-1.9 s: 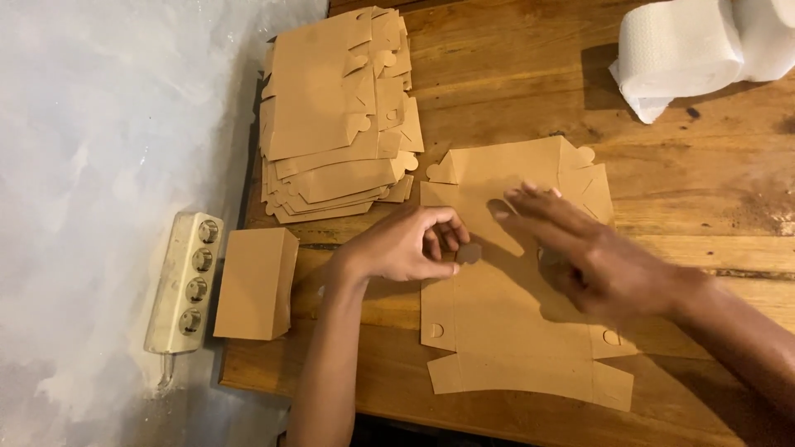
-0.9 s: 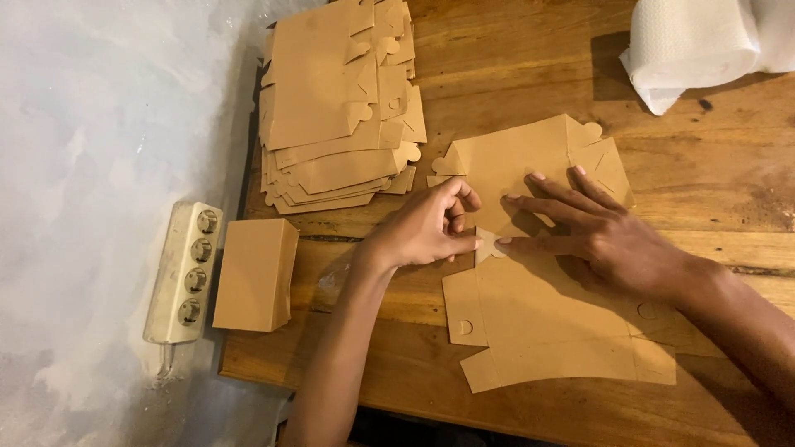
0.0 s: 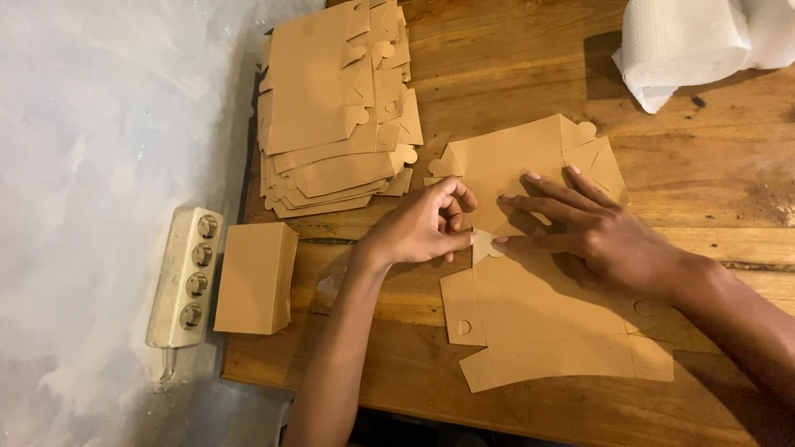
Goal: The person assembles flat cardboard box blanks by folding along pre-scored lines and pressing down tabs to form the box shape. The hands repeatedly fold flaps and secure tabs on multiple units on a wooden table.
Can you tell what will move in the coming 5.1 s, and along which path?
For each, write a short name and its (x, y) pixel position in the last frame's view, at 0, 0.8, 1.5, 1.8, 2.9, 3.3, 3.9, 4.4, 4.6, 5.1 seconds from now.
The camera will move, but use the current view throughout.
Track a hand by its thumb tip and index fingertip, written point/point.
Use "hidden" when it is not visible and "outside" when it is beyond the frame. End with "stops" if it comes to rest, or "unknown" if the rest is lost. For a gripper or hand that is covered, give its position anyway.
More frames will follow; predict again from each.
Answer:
left hand: (475, 239)/(469, 216) (475, 264)/(474, 220) (476, 236)/(470, 216) (474, 235)/(470, 215) (475, 244)/(470, 217) (472, 234)/(467, 216) (473, 265)/(475, 220) (476, 237)/(470, 217) (475, 228)/(472, 219) (476, 258)/(482, 236)

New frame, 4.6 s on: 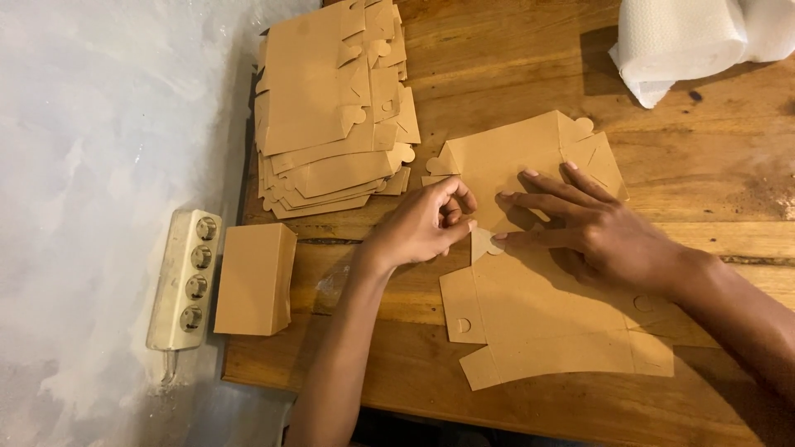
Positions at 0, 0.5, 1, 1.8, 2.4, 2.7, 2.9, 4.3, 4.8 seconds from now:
flat brown cardboard box blank: (543, 248) (543, 249) (532, 253) (571, 204) (522, 169) (522, 173) (522, 179) (514, 183) (511, 183)
left hand: (472, 225)/(469, 217) (474, 256)/(479, 233) (471, 244)/(482, 238) (446, 184)/(443, 184) (467, 169)/(454, 167) (474, 180)/(466, 165) (469, 187)/(444, 166) (563, 268)/(549, 181) (552, 241)/(558, 177)
right hand: (553, 248)/(500, 237) (555, 247)/(502, 236) (611, 212)/(554, 214) (645, 163)/(622, 146) (641, 127)/(607, 163) (606, 174)/(594, 187) (596, 179)/(584, 203) (620, 214)/(635, 251) (587, 230)/(568, 238)

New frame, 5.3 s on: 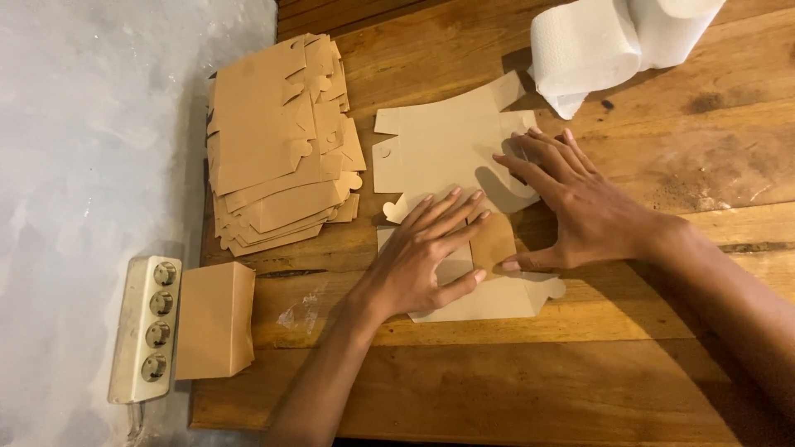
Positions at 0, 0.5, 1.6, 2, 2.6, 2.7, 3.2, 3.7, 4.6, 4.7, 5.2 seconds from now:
right hand: (509, 276)/(492, 153) (504, 276)/(494, 151) (511, 281)/(494, 151) (507, 270)/(496, 150) (504, 225)/(488, 159) (502, 238)/(488, 156) (511, 281)/(488, 155) (501, 248)/(490, 155) (508, 276)/(493, 153) (508, 280)/(489, 154) (500, 243)/(492, 154)

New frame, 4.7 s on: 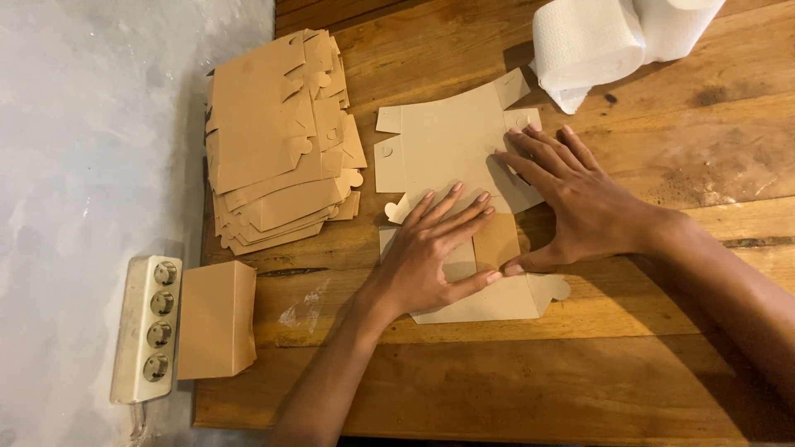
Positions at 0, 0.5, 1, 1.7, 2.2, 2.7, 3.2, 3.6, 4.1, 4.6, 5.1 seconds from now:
left hand: (498, 277)/(493, 207) (497, 277)/(494, 206) (497, 276)/(494, 205) (445, 234)/(435, 186) (392, 270)/(373, 224) (390, 283)/(377, 235) (393, 279)/(374, 238) (403, 262)/(402, 235) (427, 251)/(440, 223) (422, 242)/(435, 217) (426, 272)/(429, 216)
right hand: (511, 276)/(492, 149) (503, 239)/(495, 149) (503, 240)/(495, 149) (513, 276)/(490, 153) (505, 244)/(478, 177) (505, 227)/(480, 177) (514, 279)/(478, 177) (511, 266)/(477, 180) (490, 232)/(449, 200) (499, 253)/(445, 243) (501, 255)/(446, 243)

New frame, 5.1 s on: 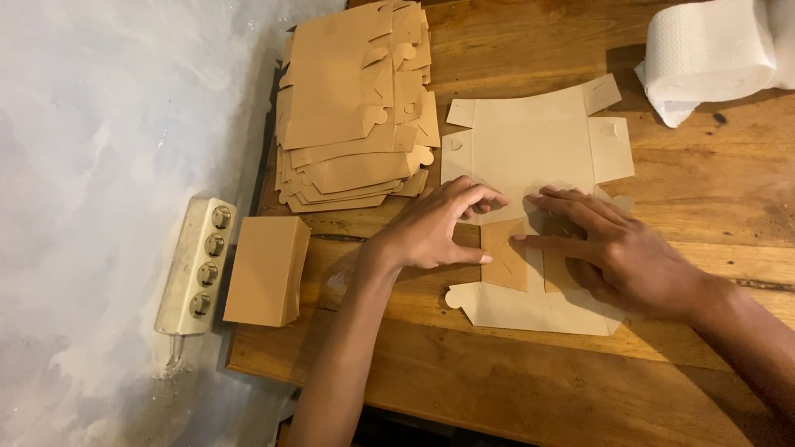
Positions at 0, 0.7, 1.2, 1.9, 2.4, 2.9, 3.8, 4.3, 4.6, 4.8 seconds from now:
flat brown cardboard box blank: (534, 207) (534, 207) (533, 208) (532, 208) (534, 207) (532, 209) (560, 248) (535, 364) (528, 344) (525, 347)
left hand: (489, 264)/(503, 208) (486, 267)/(502, 212) (489, 228)/(495, 209) (484, 289)/(503, 203) (489, 246)/(499, 207) (485, 252)/(497, 209) (478, 288)/(481, 265) (432, 306)/(445, 270) (447, 284)/(412, 228) (517, 291)/(505, 237)
right hand: (572, 261)/(520, 238) (567, 253)/(522, 236) (573, 261)/(523, 236) (573, 260)/(521, 235) (570, 252)/(524, 232) (570, 248)/(532, 225) (655, 276)/(639, 240) (657, 343)/(599, 323) (591, 306)/(636, 325) (603, 276)/(654, 309)

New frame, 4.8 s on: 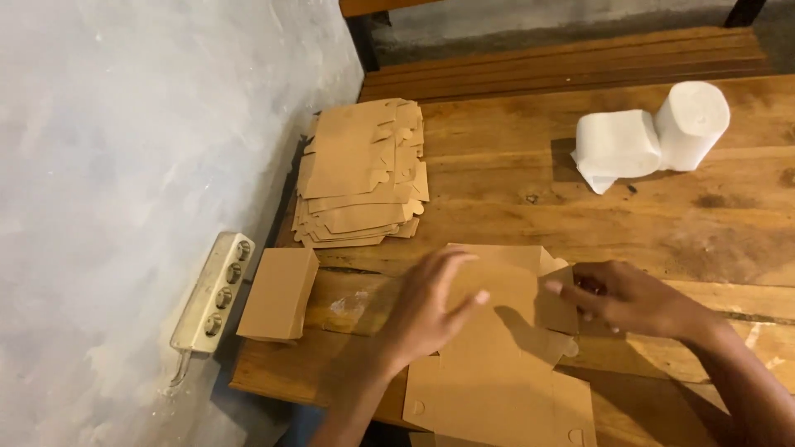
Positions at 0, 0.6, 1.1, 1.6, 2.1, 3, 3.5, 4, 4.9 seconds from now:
flat brown cardboard box blank: (494, 350) (481, 318) (485, 317) (493, 322) stops
left hand: (484, 293)/(476, 257) (513, 234)/(516, 202) (505, 259)/(510, 220) (508, 284)/(509, 227) (505, 264)/(507, 225) stops
right hand: (549, 289)/(588, 315) (523, 287)/(506, 258) (521, 293)/(502, 252) (519, 313)/(502, 232) (518, 268)/(505, 227) (520, 293)/(504, 225) (520, 270)/(506, 227) (521, 309)/(504, 223) (519, 280)/(504, 226)

